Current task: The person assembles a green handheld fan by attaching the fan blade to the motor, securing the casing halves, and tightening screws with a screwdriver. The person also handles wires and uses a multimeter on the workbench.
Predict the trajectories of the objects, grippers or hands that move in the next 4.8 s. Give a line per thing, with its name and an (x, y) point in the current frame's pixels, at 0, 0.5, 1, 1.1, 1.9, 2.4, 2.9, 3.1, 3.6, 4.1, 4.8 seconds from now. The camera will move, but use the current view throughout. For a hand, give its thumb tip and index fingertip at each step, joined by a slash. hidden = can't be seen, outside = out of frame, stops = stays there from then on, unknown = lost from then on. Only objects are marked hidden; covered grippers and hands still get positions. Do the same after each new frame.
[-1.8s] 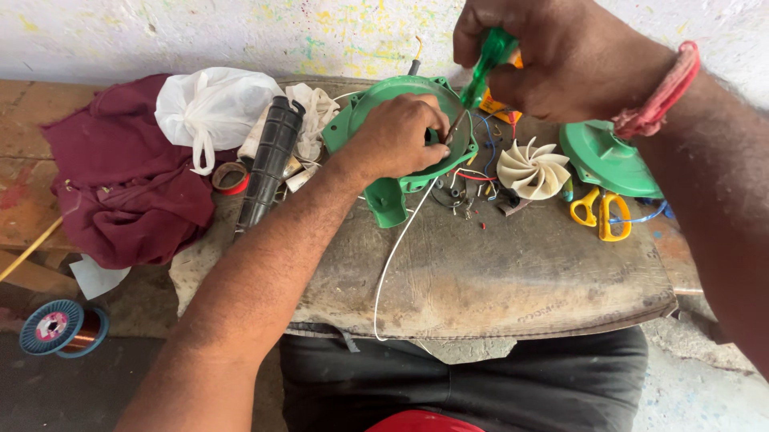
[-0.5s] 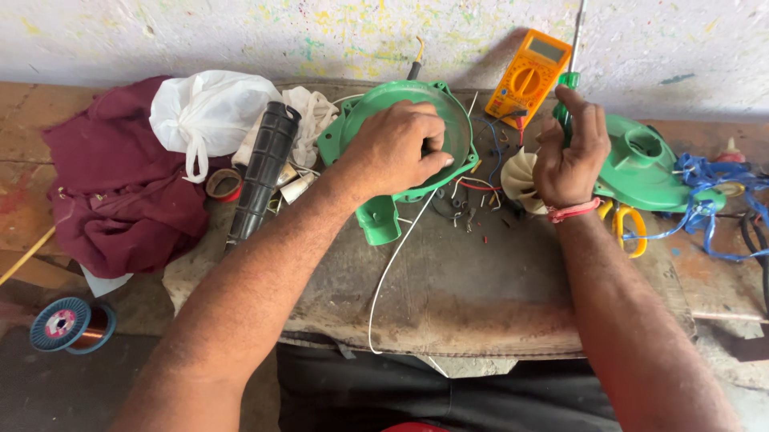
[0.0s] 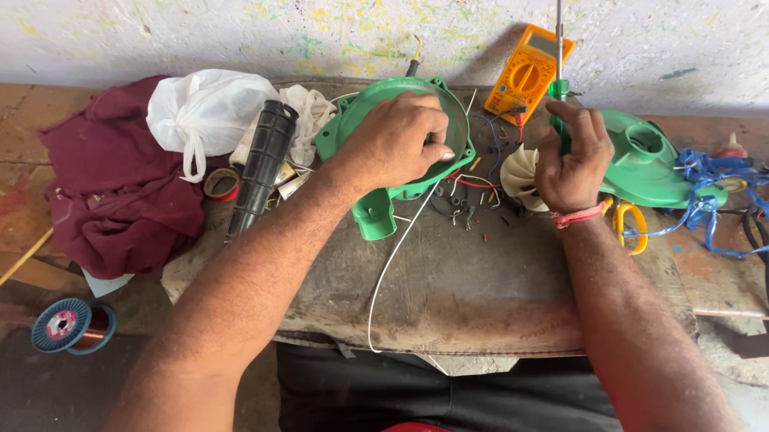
green-handled screwdriver: (560, 89) (567, 87) (559, 85) (537, 101) outside (394, 31) (394, 33) (395, 36) (420, 30) (416, 24) (436, 43)
left hand: (446, 156)/(429, 148) (478, 168)/(467, 160) (510, 195)/(512, 177) (521, 185)/(532, 151) outside outside outside/(406, 12) outside/(403, 13) outside/(429, 29) outside/(430, 32) outside/(450, 11)
right hand: (557, 133)/(552, 109) (562, 131)/(560, 106) (564, 126)/(563, 105) (561, 127)/(565, 106) (564, 104)/(520, 98) (458, 82)/(432, 70) (457, 92)/(437, 78) (455, 92)/(437, 79) (457, 95)/(438, 81) (456, 94)/(436, 79) (454, 101)/(438, 78)

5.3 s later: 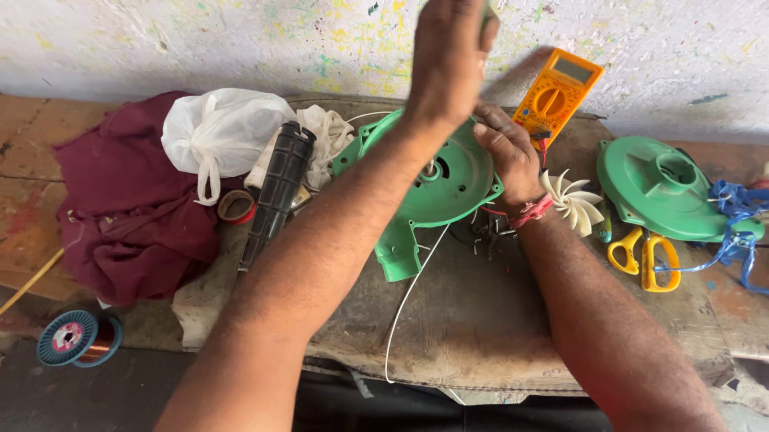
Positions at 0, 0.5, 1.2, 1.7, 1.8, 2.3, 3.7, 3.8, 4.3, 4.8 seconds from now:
green-handled screwdriver: (484, 24) (467, 76) (467, 76) (465, 58) (466, 70) (463, 55) (473, 50) (463, 48) (466, 52) (458, 60)
left hand: outside/(484, 28) (492, 32)/(507, 36) (474, 15)/(502, 36) (497, 23)/(503, 13) (476, 16)/(505, 15) (506, 33)/(480, 22) (502, 40)/(474, 32) (500, 39)/(485, 21) (487, 62)/(463, 45) (476, 78)/(491, 33)

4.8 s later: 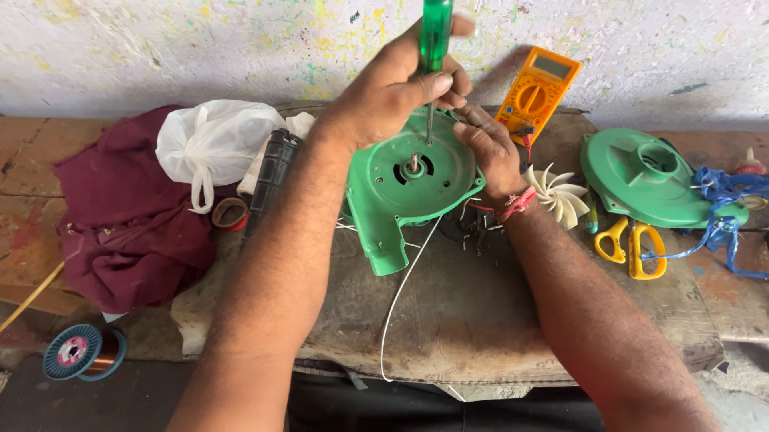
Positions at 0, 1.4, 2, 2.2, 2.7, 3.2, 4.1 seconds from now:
green-handled screwdriver: (433, 62) (430, 60) (439, 62) (435, 63) (417, 62) (424, 60) (408, 57)
left hand: (451, 79)/(463, 36) (443, 80)/(455, 46) (449, 80)/(454, 58) (450, 80)/(432, 68) (436, 104)/(422, 106) (439, 109)/(418, 112) (438, 110)/(417, 117)
right hand: (461, 130)/(445, 108) (462, 130)/(446, 103) (464, 129)/(446, 99) (461, 128)/(445, 101) (456, 123)/(458, 101) (404, 48)/(445, 32) outside/(388, 0)

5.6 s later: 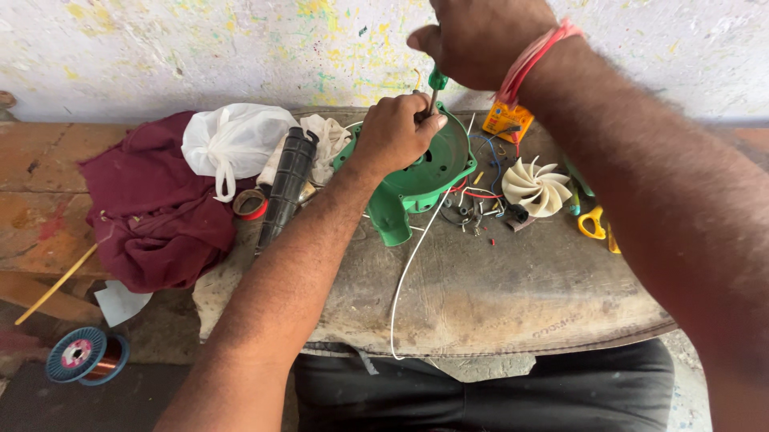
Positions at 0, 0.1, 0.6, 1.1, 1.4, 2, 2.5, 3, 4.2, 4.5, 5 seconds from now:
green-handled screwdriver: (437, 79) (431, 79) (442, 79) (519, 79) (530, 138) (526, 165) (521, 172) stops
left hand: (443, 119)/(431, 119) (442, 120)/(431, 121) (430, 128)/(432, 122) (427, 133)/(432, 123) (427, 137)/(433, 126) (428, 140)/(434, 131) (427, 142)/(430, 135) (425, 131)/(421, 126) (433, 138)/(416, 133) (438, 126)/(426, 118) (509, 250)/(510, 242)

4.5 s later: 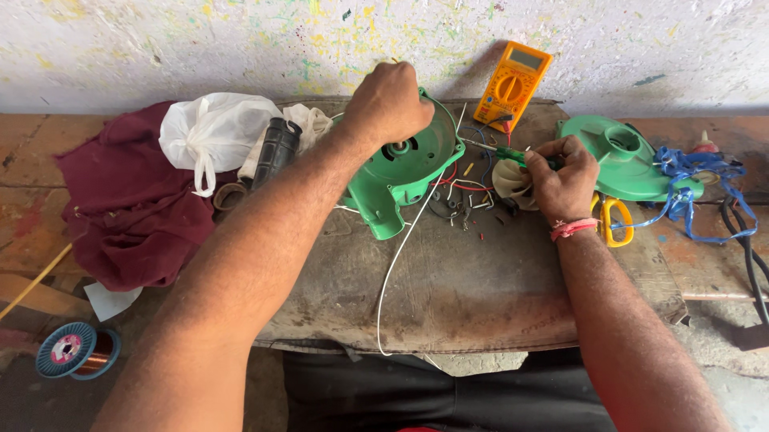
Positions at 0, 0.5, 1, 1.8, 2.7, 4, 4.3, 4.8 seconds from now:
green-handled screwdriver: (507, 154) (505, 152) (506, 153) (506, 154) (504, 154) (459, 79) (456, 95) (462, 95)
green blower body with motor shaft: (395, 152) (395, 152) (371, 144) (388, 155) (399, 120) (395, 111) stops
left hand: (420, 106)/(408, 97) (495, 237)/(496, 228) (464, 151)/(449, 151) (408, 104)/(393, 93) (359, 117)/(354, 114) (390, 146)/(348, 111) stops
right hand: (532, 152)/(541, 158) (525, 157)/(540, 157) (518, 167)/(536, 156) (515, 161)/(533, 149) (516, 167)/(531, 154) (463, 68)/(490, 27) (469, 84)/(496, 49) (476, 88)/(519, 50)

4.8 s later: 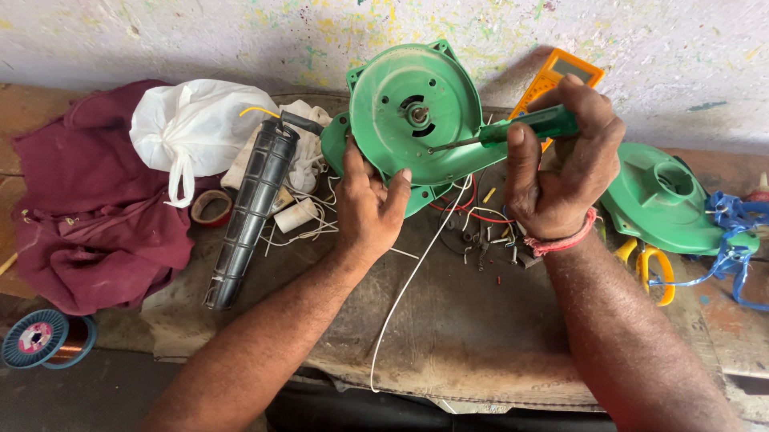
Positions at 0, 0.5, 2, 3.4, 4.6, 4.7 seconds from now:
green-handled screwdriver: (499, 133) (480, 150) (448, 148) (470, 118) (448, 129) (458, 113)
green blower body with motor shaft: (413, 122) (411, 123) (396, 123) stops
left hand: (404, 174)/(357, 128) (404, 176)/(356, 128) (421, 167)/(412, 119) (441, 143)/(437, 133) (444, 146)/(431, 140) (444, 148)/(434, 134)
right hand: (517, 125)/(588, 88) (503, 159)/(508, 132) (468, 141)/(462, 107) (429, 129)/(475, 111) (490, 125)/(459, 105) (514, 92)/(452, 99)

